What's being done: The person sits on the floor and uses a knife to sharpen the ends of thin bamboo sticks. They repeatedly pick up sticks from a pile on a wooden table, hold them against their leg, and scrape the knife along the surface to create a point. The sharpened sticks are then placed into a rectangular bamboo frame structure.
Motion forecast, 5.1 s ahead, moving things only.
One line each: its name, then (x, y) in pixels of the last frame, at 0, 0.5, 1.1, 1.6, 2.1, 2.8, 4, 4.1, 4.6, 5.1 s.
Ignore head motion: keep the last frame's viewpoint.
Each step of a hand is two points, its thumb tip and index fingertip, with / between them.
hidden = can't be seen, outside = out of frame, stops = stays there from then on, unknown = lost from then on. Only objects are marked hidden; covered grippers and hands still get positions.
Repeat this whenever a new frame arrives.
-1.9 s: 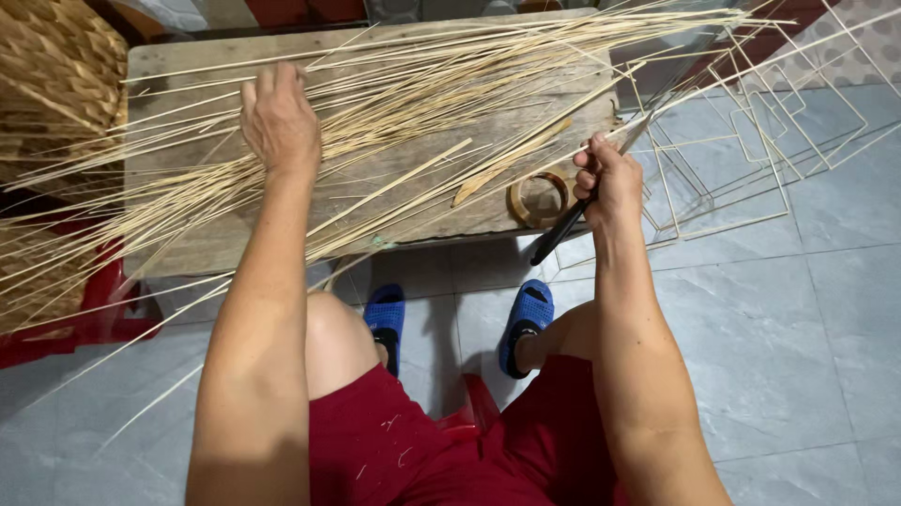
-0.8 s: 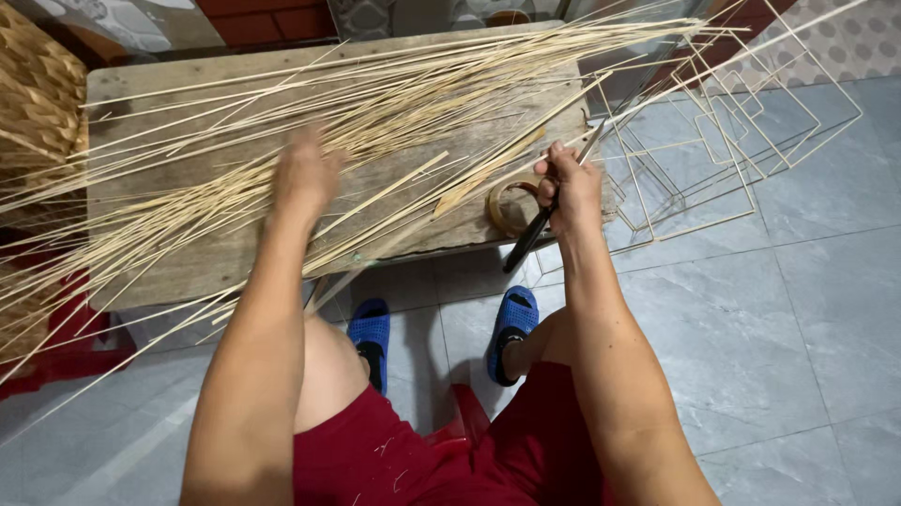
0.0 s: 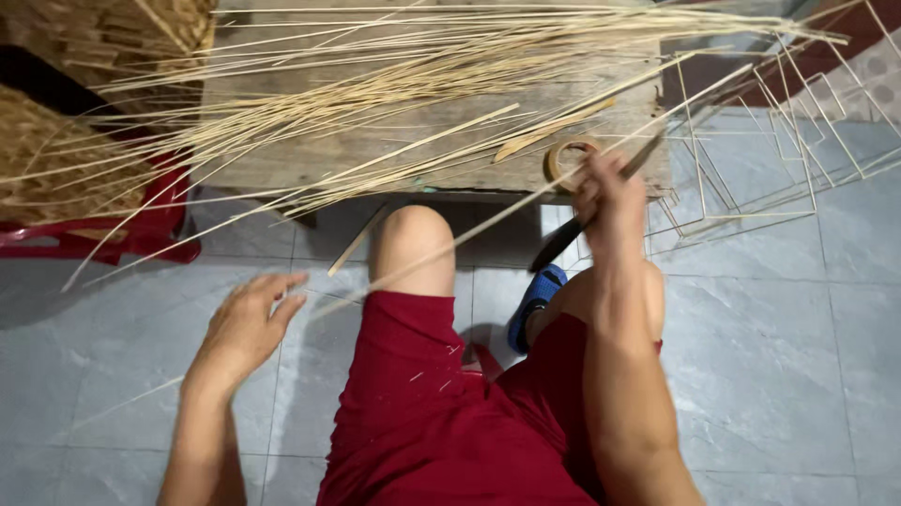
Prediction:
black-handled knife: (598, 201) (584, 266) (555, 399) (541, 409) (538, 413) (537, 408) (550, 391) (563, 386) (555, 383) (550, 383)
thin bamboo strip: (429, 257) (343, 354) (328, 349) (340, 350) (338, 355) (337, 352) (400, 352) (474, 327) (491, 314) (513, 304)
left hand: (304, 292)/(305, 268) (517, 285)/(530, 247) (523, 322)/(534, 298) (515, 329)/(526, 310) (512, 321)/(525, 308) (516, 318)/(521, 311) (513, 320)/(520, 304) (505, 326)/(522, 306) (510, 322)/(521, 299) (521, 311)/(529, 298)
right hand: (596, 154)/(594, 168) (450, 317)/(444, 313) (586, 359)/(562, 281) (570, 370)/(559, 298) (567, 370)/(554, 299) (564, 361)/(555, 293) (568, 329)/(554, 285) (584, 324)/(571, 281) (570, 317)/(555, 275) (565, 317)/(545, 278)

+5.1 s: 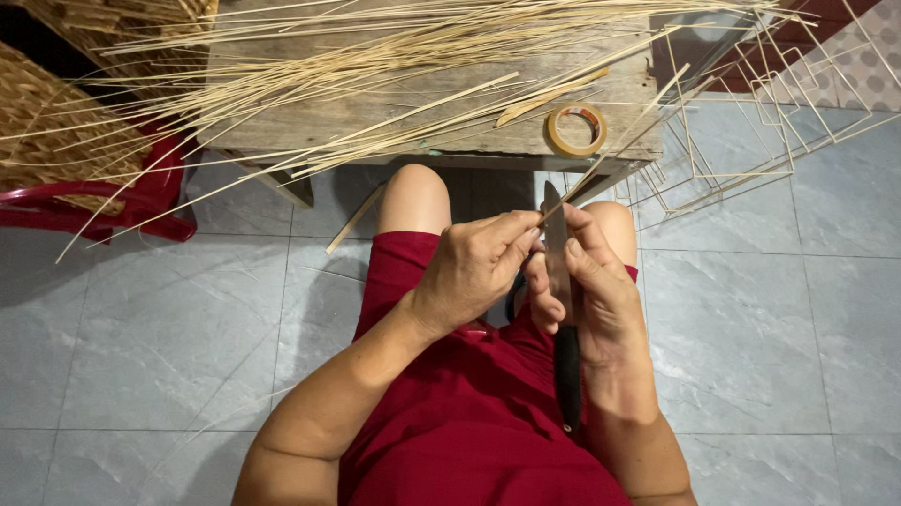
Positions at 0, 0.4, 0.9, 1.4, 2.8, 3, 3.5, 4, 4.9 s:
thin bamboo strip: (528, 232) (534, 227) (530, 223) (532, 221) (536, 212) (535, 210) (541, 206) stops
left hand: (537, 234)/(544, 223) (535, 233)/(541, 225) (526, 233)/(532, 220) (523, 240)/(529, 224) (520, 234)/(526, 224) (516, 234)/(523, 227) (513, 230)/(525, 225) (518, 228)/(526, 222) (523, 226)/(529, 221)

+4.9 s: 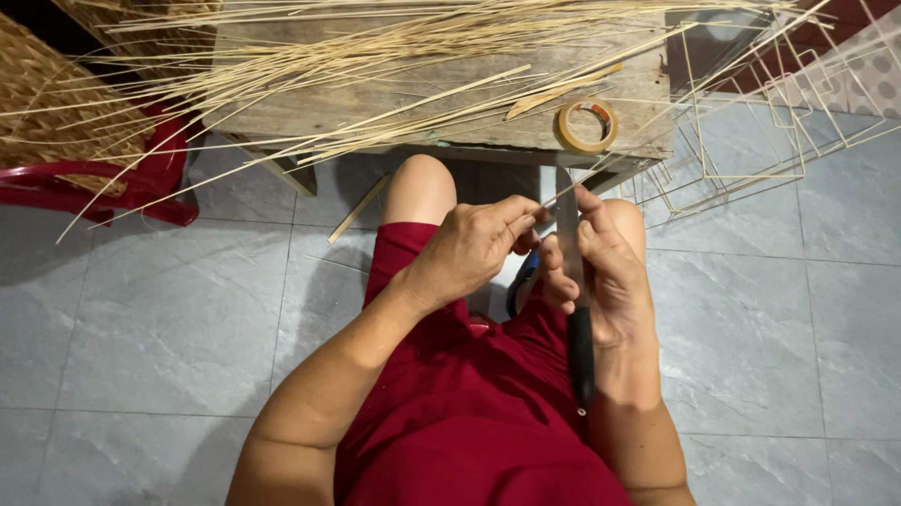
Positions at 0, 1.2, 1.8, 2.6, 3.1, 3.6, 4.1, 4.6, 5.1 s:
black-handled knife: (574, 291) (542, 279) (518, 279) (525, 277) (540, 267) (518, 275) (548, 259) (497, 189) (449, 138)
thin bamboo strip: (556, 197) (520, 187) (497, 180) (465, 172) (495, 180) (489, 181) (486, 204) (370, 163) (370, 138)
left hand: (532, 221)/(538, 216) (511, 195)/(511, 204) (491, 188)/(489, 191) (463, 128)/(469, 129) (492, 182)/(503, 189) (486, 183)/(491, 195) (481, 210)/(483, 224) (369, 179)/(377, 163) (362, 169)/(370, 158)
right hand: (586, 227)/(568, 193) (543, 213)/(526, 195) (518, 213)/(505, 194) (537, 211)/(524, 185) (545, 212)/(537, 179) (506, 230)/(506, 191) (561, 186)/(553, 188) (463, 134)/(448, 140) (428, 77)/(409, 92)

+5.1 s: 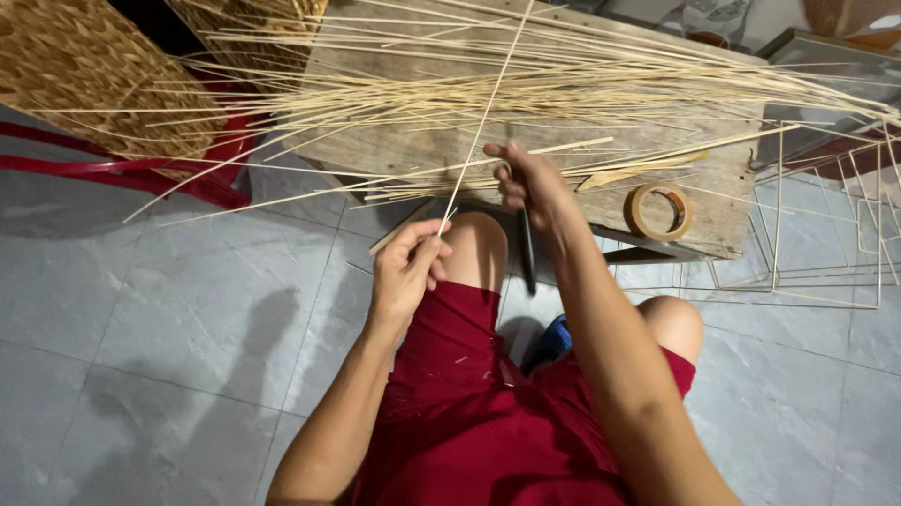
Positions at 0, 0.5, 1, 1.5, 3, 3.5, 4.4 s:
black-handled knife: (521, 208) (720, 254) (796, 300) (659, 182) (727, 296) (833, 342) (680, 302)
thin bamboo strip: (449, 211) (533, 252) (520, 202) hidden hidden hidden hidden
thin bamboo strip: hidden hidden hidden hidden (567, 224) (626, 243) (522, 284)
left hand: (436, 242)/(445, 229) (492, 261)/(501, 259) (387, 190)/(387, 184) (329, 114)/(324, 81) (575, 219)/(601, 220) (483, 201)/(488, 194) (633, 272)/(655, 248)
right hand: (514, 146)/(489, 154) (759, 208)/(742, 210) (862, 253)/(843, 251) (678, 131)/(671, 135) (737, 275)/(721, 260) (879, 316)/(857, 311) (716, 306)/(658, 249)

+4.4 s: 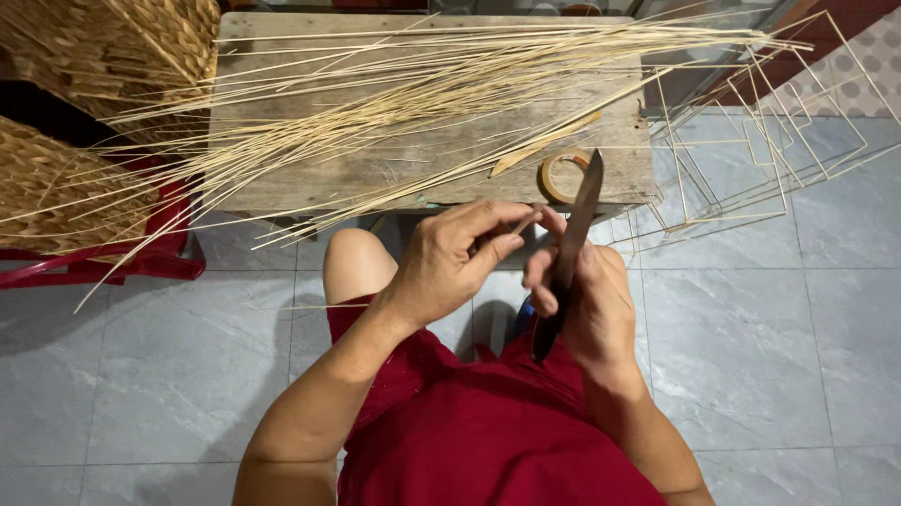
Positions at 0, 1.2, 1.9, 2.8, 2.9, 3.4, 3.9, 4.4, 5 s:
black-handled knife: (570, 253) (555, 282) (542, 280) (549, 279) (545, 283) (881, 321) (572, 262) (490, 282) (509, 243)
thin bamboo strip: (422, 274) (419, 278) (418, 276) (465, 252) (484, 242) (818, 150) (536, 284) (469, 258) (490, 223)
left hand: (517, 237)/(528, 210) (522, 245)/(539, 215) (519, 232)/(525, 215) (517, 233)/(526, 223) (517, 229)/(525, 212) (443, 195)/(449, 175) (488, 235)/(513, 265) (354, 297)/(400, 326) (422, 328)/(436, 353)
right hand: (593, 249)/(544, 210) (577, 274)/(556, 212) (561, 264)/(549, 206) (576, 247)/(554, 244) (562, 256)/(541, 225) outside (583, 297)/(562, 274) (468, 304)/(430, 274) (500, 254)/(511, 203)

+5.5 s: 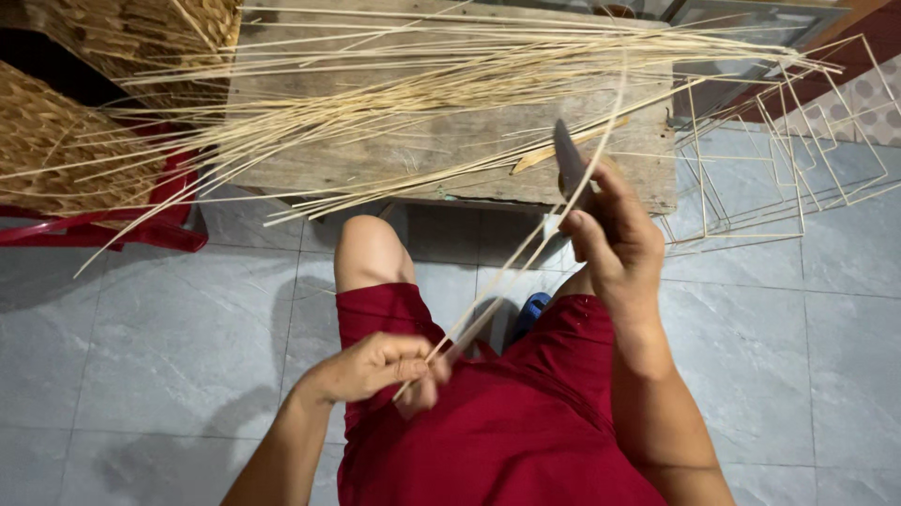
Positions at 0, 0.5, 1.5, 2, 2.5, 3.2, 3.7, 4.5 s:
black-handled knife: (584, 197) (545, 213) (652, 167) (665, 174) (536, 264) (587, 227) (627, 211) (570, 277)
thin bamboo strip: (563, 214) (522, 210) (541, 198) (305, 239) (421, 219) (565, 210) (575, 220) (541, 218)
left hand: (428, 364)/(445, 376) (497, 237)/(519, 248) (361, 306)/(375, 318) (240, 308)/(258, 313) (394, 242)/(402, 234) (417, 120)/(417, 85) (494, 321)/(521, 307) (524, 241)/(533, 198)
right hand: (574, 216)/(594, 166) (530, 223)/(545, 176) (644, 160)/(662, 117) (674, 137)/(681, 111) (523, 216)/(515, 194) (582, 203)/(575, 208) (625, 187)/(618, 194) (580, 272)/(566, 195)

